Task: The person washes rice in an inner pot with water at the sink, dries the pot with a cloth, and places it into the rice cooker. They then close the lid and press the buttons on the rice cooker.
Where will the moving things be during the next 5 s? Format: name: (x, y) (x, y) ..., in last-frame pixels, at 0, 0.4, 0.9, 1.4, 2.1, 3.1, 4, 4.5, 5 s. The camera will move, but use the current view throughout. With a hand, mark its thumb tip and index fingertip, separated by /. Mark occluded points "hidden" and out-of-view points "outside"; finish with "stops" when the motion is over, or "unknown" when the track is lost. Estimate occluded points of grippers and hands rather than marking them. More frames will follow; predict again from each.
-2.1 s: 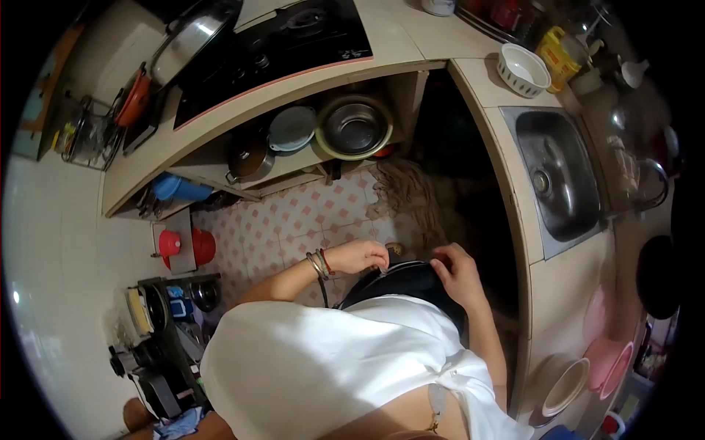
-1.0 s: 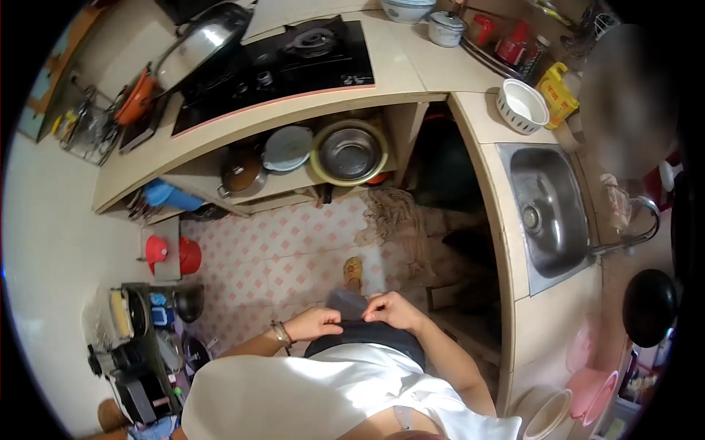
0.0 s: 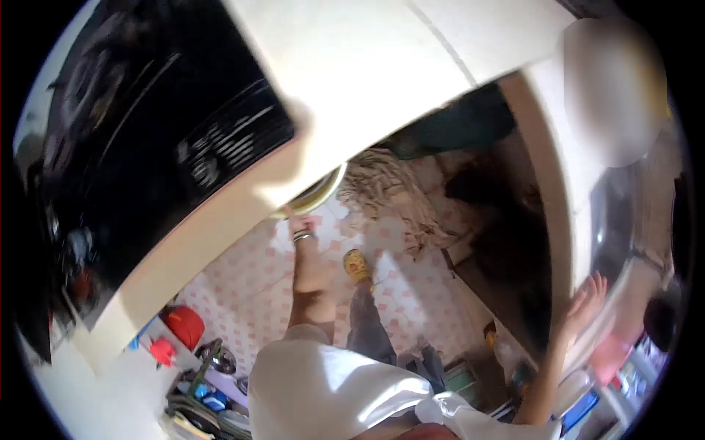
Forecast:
green basin with nested steel colander: (314, 189) (328, 217) (412, 319) (587, 356) (612, 242) (603, 234) stops
cream ceramic inner pot: (571, 390) (571, 390) (571, 390) (571, 390) (572, 393) (627, 268) (623, 260) (619, 259) (620, 254)
left hand: (279, 204)/(299, 206) (311, 273)/(309, 267) (342, 378)/(336, 356) (528, 430)/(532, 419) (608, 259)/(599, 256) (619, 292)/(615, 271) (616, 281)/(616, 254) (613, 277)/(614, 243) (612, 275)/(614, 242)
right hand: (582, 289)/(591, 276) (580, 290)/(593, 278) (579, 304)/(595, 297) (547, 403)/(546, 392) (559, 408)/(560, 396) (644, 273)/(637, 274) (624, 279)/(627, 269) (595, 262)/(589, 252) (610, 221)/(603, 216)

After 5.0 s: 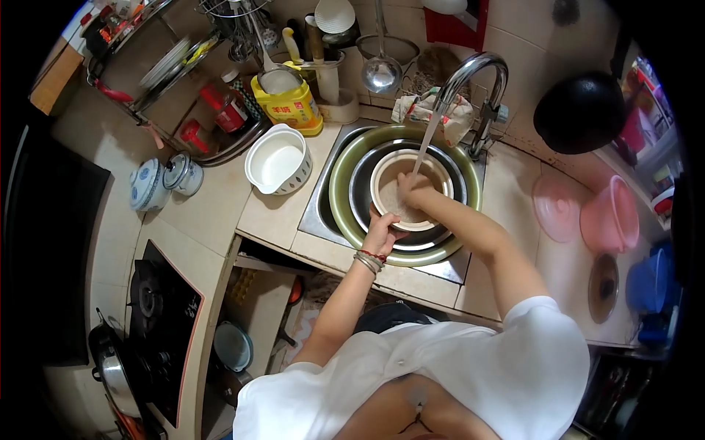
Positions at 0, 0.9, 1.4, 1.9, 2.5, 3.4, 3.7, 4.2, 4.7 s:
cream ceramic inner pot: (411, 190) (416, 197) (417, 201) (418, 200) (417, 203) (418, 203) (417, 204) (409, 192) (394, 186)
left hand: (396, 219)/(386, 199) (401, 220)/(383, 202) (397, 220)/(387, 203) (400, 220)/(392, 203) (398, 222)/(393, 206) (400, 220)/(398, 204) (400, 220)/(395, 204) (393, 215)/(391, 199) (373, 214)/(362, 189)
right hand: (401, 180)/(404, 181) (393, 227)/(388, 222) (394, 197)/(396, 196) (383, 208)/(384, 210) (386, 224)/(382, 224) (398, 191)/(396, 195) (411, 193)/(405, 195) (475, 138)/(486, 128) (428, 187)/(417, 184)

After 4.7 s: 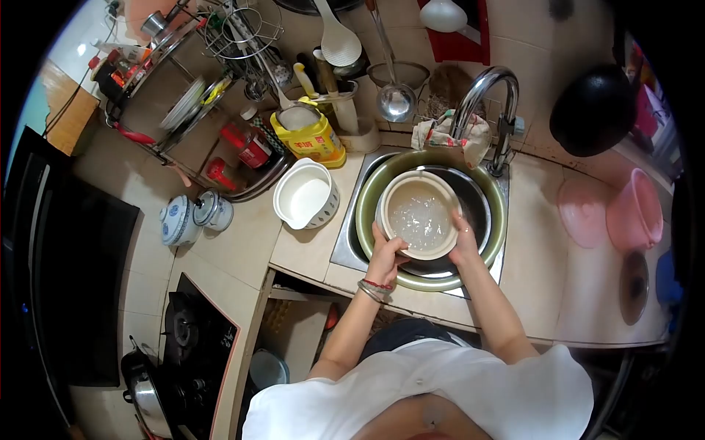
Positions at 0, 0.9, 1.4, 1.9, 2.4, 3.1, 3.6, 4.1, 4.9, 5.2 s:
cream ceramic inner pot: (420, 214) (398, 229) (380, 234) (372, 233) (371, 232) (374, 233) (371, 233) (373, 234) (371, 234) (368, 237)
left hand: (401, 244)/(389, 219) (382, 257)/(363, 218) (367, 263)/(342, 223) (361, 262)/(332, 223) (364, 261)/(332, 221) (369, 258)/(342, 214) (372, 260)/(345, 215) unknown
right hand: (453, 211)/(442, 208) (435, 229)/(430, 218) (424, 218)/(410, 214) (413, 222)/(396, 222) (410, 222)/(392, 223) (409, 224)/(390, 225) (406, 228)/(386, 225) stops

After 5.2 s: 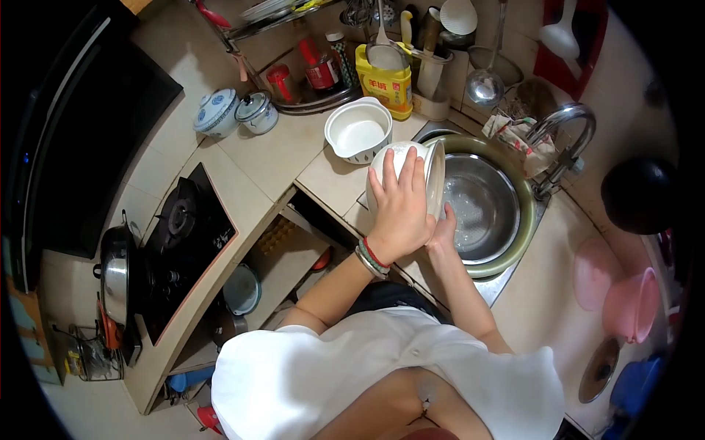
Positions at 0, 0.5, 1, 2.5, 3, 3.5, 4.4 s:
cream ceramic inner pot: (412, 190) (408, 188) (417, 192) (465, 208) (465, 208) (473, 207) (475, 203)
left hand: (423, 213)/(417, 159) (427, 213)/(417, 163) (440, 214)/(428, 166) (446, 234)/(442, 208) (447, 234)/(439, 210) (453, 232)/(450, 206) (455, 227)/(466, 223)
right hand: (447, 202)/(423, 192) (439, 204)/(414, 196) (453, 205)/(426, 195) (562, 168)/(554, 177) (563, 180)/(557, 179) (483, 195)/(487, 192) (453, 195)/(460, 187)

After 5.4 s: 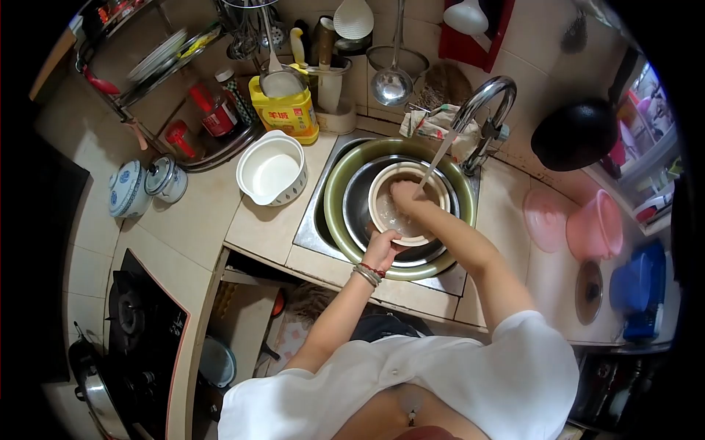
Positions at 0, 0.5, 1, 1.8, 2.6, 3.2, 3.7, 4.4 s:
cream ceramic inner pot: (409, 203) (407, 203) (407, 205) (410, 207) (417, 211) (407, 204) (394, 207) (396, 206)
left hand: (398, 233)/(400, 217) (399, 233)/(402, 222) (398, 231)/(401, 221) (401, 238)/(392, 217) (406, 238)/(390, 224) (397, 232)/(396, 219) (389, 238)/(351, 228) (386, 234)/(379, 221)
right hand: (396, 195)/(399, 195) (375, 208)/(377, 208) (391, 208)/(390, 210) (428, 190)/(427, 181) (472, 166)/(477, 158) (422, 228)/(415, 223) (413, 234)/(407, 225) (414, 231)/(408, 227)

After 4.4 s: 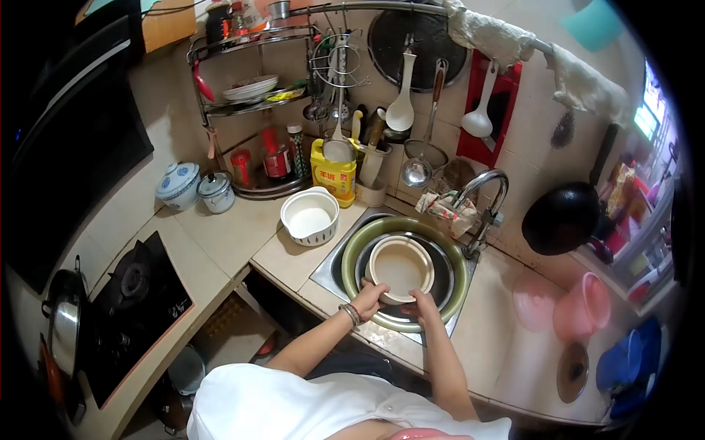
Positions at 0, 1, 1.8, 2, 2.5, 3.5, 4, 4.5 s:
left hand: (388, 288)/(384, 277) (386, 288)/(376, 278) (387, 288)/(379, 276) (387, 288)/(379, 276) (387, 286)/(378, 276) (387, 287)/(379, 270) (390, 290)/(372, 268) (389, 289)/(371, 266)
right hand: (411, 292)/(408, 290) (409, 291)/(404, 291) (409, 292)/(405, 291) (410, 291)/(406, 291) (410, 292)/(407, 291) (414, 285)/(409, 284) (427, 281)/(419, 275) (422, 279)/(415, 276)

